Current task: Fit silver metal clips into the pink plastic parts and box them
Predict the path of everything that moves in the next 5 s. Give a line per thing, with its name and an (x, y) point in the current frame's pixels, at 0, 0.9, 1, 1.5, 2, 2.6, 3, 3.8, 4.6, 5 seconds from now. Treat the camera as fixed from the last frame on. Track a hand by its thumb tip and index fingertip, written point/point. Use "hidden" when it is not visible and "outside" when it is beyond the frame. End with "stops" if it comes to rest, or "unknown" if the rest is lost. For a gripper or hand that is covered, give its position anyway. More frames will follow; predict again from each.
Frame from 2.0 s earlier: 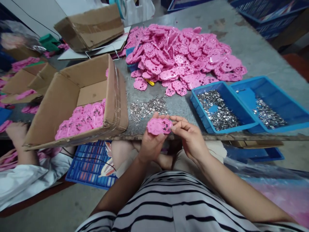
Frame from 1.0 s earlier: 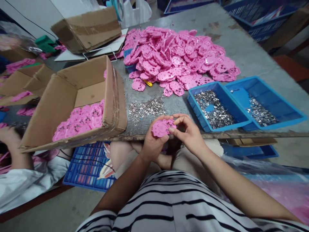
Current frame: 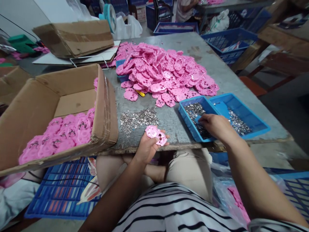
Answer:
pink plastic part: (156, 135) (157, 135) (158, 136) (153, 143) (155, 147) (153, 143) (153, 141) (154, 141) (158, 144) (157, 145)
small silver metal clip: hidden (221, 114) (207, 115) (165, 141) (165, 141) (166, 141) (161, 144) (159, 146) hidden hidden
left hand: (161, 138)/(157, 128) (162, 138)/(157, 124) (163, 139)/(158, 124) (166, 142)/(160, 133) (170, 144)/(163, 138) (159, 139)/(157, 133) (147, 136)/(152, 126) (149, 135)/(153, 128) (152, 137)/(157, 131) (151, 138)/(156, 131)
right hand: (202, 121)/(197, 123) (219, 115)/(219, 116) (207, 116)/(209, 117) (166, 140)/(166, 137) (170, 146)/(158, 144) (166, 143)/(170, 146) (162, 144)/(166, 149) (164, 141)/(167, 141) (198, 120)/(195, 121) (198, 121)/(195, 123)

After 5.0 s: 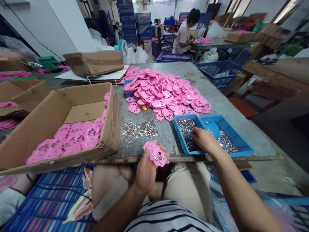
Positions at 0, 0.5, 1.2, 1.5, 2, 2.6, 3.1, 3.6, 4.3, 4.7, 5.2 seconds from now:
pink plastic part: (155, 153) (156, 151) (156, 155) (156, 156) (150, 152) (149, 151) (151, 153) (153, 154) (154, 155) stops
left hand: (151, 145)/(155, 141) (154, 144)/(156, 140) (168, 155)/(159, 146) (171, 159)/(162, 151) (160, 155)/(155, 145) (138, 140)/(152, 140) (135, 141)/(153, 141) (140, 142)/(153, 145) (152, 142)/(158, 146) (157, 146)/(160, 147) (155, 147)/(158, 147)
right hand: (192, 135)/(190, 137) (191, 129)/(192, 133) (164, 155)/(168, 154) (164, 159)/(168, 159) (156, 153)/(162, 153) (156, 149)/(160, 155) (155, 154)/(159, 161) (157, 156)/(161, 162) (208, 134)/(208, 135) (210, 137)/(204, 138) (212, 134)/(210, 135)

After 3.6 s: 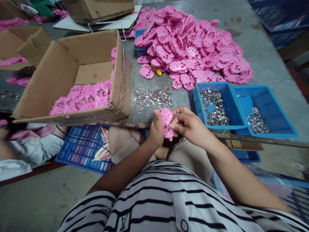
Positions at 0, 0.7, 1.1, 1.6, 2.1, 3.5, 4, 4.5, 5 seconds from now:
pink plastic part: (167, 122) (169, 123) (171, 125) (169, 124) (169, 123) (161, 120) (162, 120) (163, 119) (158, 116)
left hand: (154, 108)/(168, 114) (169, 109)/(173, 116) (173, 114)/(175, 117) (171, 115)/(172, 116) (172, 113)/(173, 116) (172, 121)/(166, 116) (175, 120)/(166, 115) (174, 125)/(167, 116) (166, 120)/(161, 114)
right hand: (171, 124)/(175, 131) (239, 109)/(238, 110) (240, 113)/(230, 114) (246, 109)/(241, 111) (248, 109)/(248, 110) (170, 122)/(169, 126) (179, 116)/(180, 119) (173, 122)/(176, 128) (168, 119)/(170, 123)

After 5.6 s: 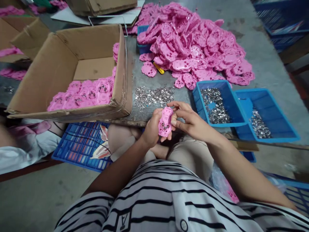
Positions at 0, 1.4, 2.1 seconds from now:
left hand: (164, 110)/(170, 110) (171, 115)/(178, 115) (171, 128)/(169, 115)
right hand: (170, 121)/(173, 126) (172, 123)/(176, 129) (180, 111)/(180, 114)

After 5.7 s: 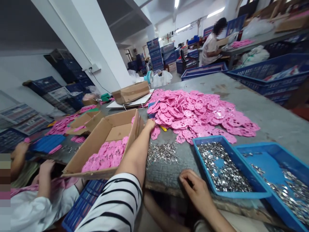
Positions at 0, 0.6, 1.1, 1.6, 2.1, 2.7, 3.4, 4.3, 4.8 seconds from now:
pink plastic part: hidden hidden (155, 131) (167, 159) (168, 190) (157, 175) (155, 175) (158, 174) (159, 183)
left hand: (157, 120)/(155, 119) (158, 125)/(156, 124) (155, 128)/(152, 126) (166, 157)/(165, 151) (167, 181)/(173, 187) (159, 173)/(161, 172) (159, 175)/(159, 173) (166, 182)/(161, 175) (160, 191)/(160, 168)
right hand: (181, 176)/(181, 184) (181, 176)/(181, 183) (181, 176)/(181, 184) (181, 173)/(180, 167) (170, 180)/(170, 177) (177, 164)/(178, 165) (174, 163)/(178, 167) (160, 184)/(169, 187) (165, 186)/(169, 190)

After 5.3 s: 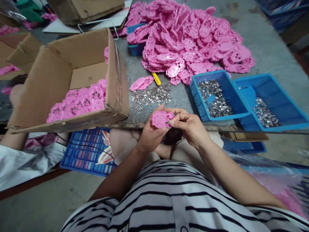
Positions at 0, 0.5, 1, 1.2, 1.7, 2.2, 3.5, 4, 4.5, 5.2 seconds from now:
left hand: (170, 127)/(164, 108) (171, 129)/(164, 109) (166, 124)/(163, 105) (165, 125)/(162, 104) (168, 127)/(163, 108) (163, 122)/(165, 111) stops
right hand: (167, 121)/(172, 125) (168, 122)/(173, 126) (176, 116)/(180, 116) (203, 97)/(206, 93) (209, 105)/(208, 105) (211, 103)/(209, 104) (213, 101)/(210, 105) (219, 97)/(215, 100) (214, 97)/(212, 99) (247, 96)/(243, 99)

